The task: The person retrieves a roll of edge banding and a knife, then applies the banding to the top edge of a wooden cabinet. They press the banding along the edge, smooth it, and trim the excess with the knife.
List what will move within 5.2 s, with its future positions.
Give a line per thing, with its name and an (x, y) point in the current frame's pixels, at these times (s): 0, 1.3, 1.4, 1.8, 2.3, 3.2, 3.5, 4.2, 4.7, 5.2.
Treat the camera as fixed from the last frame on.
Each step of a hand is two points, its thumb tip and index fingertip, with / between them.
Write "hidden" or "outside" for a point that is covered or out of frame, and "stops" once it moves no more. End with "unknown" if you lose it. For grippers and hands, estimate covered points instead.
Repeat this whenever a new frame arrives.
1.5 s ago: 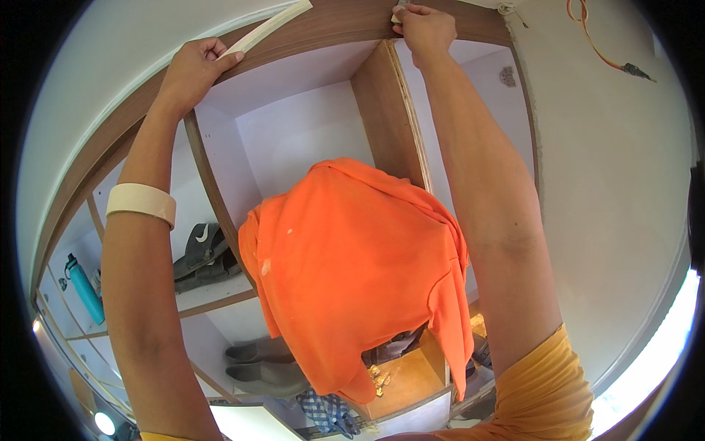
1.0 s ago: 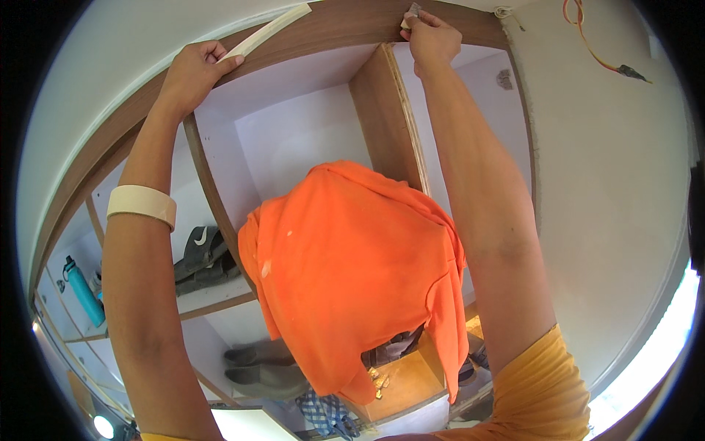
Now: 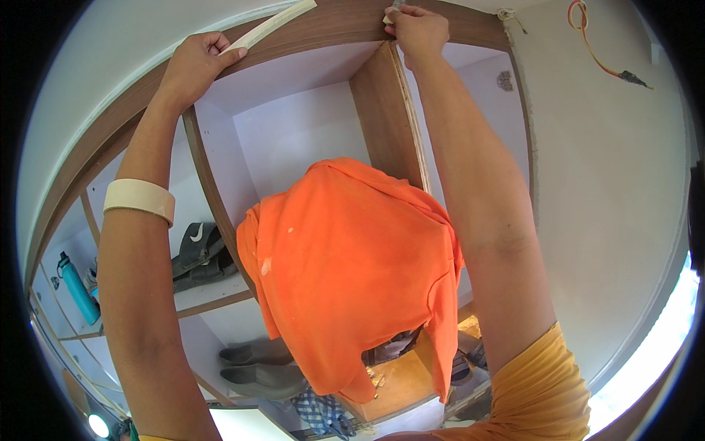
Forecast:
cream edge banding strip: (269, 26) (268, 27) (269, 26) (266, 28) (269, 26) (266, 26) (266, 28) (239, 47) (232, 46) (227, 46)
knife blade with taped grip: (392, 12) (400, 10) (394, 9) (376, 11) (375, 12) (381, 12) (403, 14) hidden hidden hidden
left hand: (245, 50)/(222, 63) (245, 49)/(222, 63) (247, 48)/(222, 61) (244, 50)/(221, 63) (247, 47)/(224, 60) (245, 49)/(219, 62) (245, 49)/(220, 61) (239, 50)/(221, 61) (235, 54)/(216, 66) (231, 51)/(205, 65)
right hand: (391, 8)/(390, 7) (400, 7)/(402, 7) (397, 5)/(396, 5) (378, 7)/(377, 9) (377, 10)/(377, 8) (384, 5)/(382, 7) (405, 12)/(402, 9) outside outside outside

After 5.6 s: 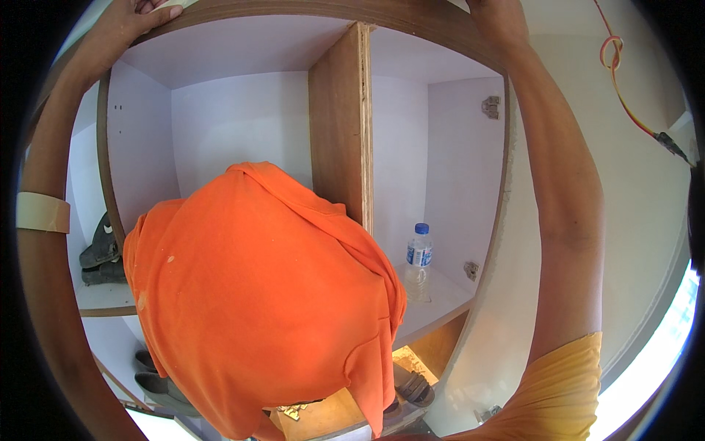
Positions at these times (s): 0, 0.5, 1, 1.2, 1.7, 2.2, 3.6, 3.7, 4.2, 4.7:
cream edge banding strip: (178, 3) (185, 2) (183, 3) (182, 3) (179, 5) outside outside stops
knife blade with taped grip: hidden hidden hidden hidden hidden (458, 4) (409, 5) (404, 5) (407, 2) outside
right hand: outside outside outside outside outside (473, 15)/(473, 7) (411, 17)/(415, 7) (404, 13)/(409, 7) (408, 13)/(413, 4) (387, 8)/(394, 3)

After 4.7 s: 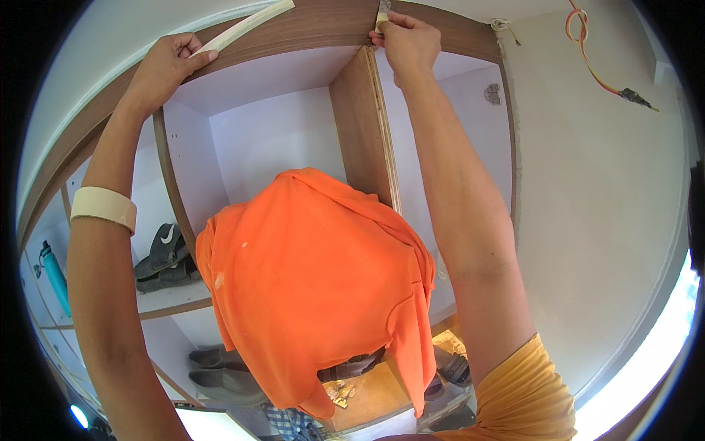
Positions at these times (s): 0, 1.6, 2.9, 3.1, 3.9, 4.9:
knife blade with taped grip: (382, 17) (370, 16) (346, 15) (335, 17) (345, 13) (321, 16)
right hand: (383, 26)/(388, 18) (369, 27)/(376, 19) (345, 25)/(349, 16) (340, 26)/(343, 17) (349, 26)/(355, 17) (322, 26)/(329, 19)

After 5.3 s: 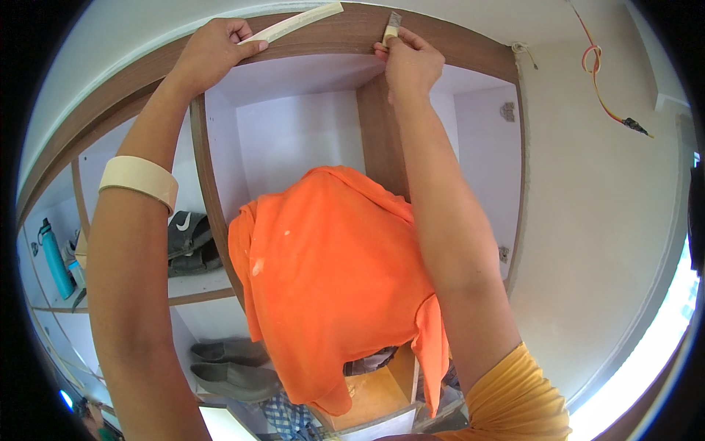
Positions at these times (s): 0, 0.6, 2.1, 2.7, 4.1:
cream edge banding strip: (291, 24) (291, 23) (288, 24) (291, 19) (122, 116)
knife blade with taped grip: (392, 29) (394, 27) (437, 45) (409, 35) (369, 310)
left hand: (264, 44)/(238, 52) (263, 43)/(238, 50) (258, 45)/(232, 54) (258, 40)/(233, 54) (96, 194)/(78, 220)
right hand: (388, 37)/(391, 31) (398, 38)/(400, 29) (448, 57)/(448, 53) (417, 46)/(415, 38) (364, 328)/(363, 307)

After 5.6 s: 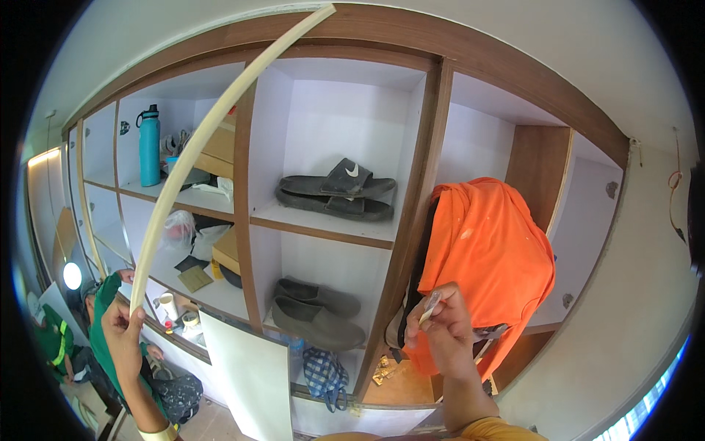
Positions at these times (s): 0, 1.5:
knife blade with taped grip: (430, 309) (362, 335)
left hand: (138, 308)/(129, 324) outside/(178, 440)
right hand: (424, 321)/(432, 304) (359, 343)/(359, 328)

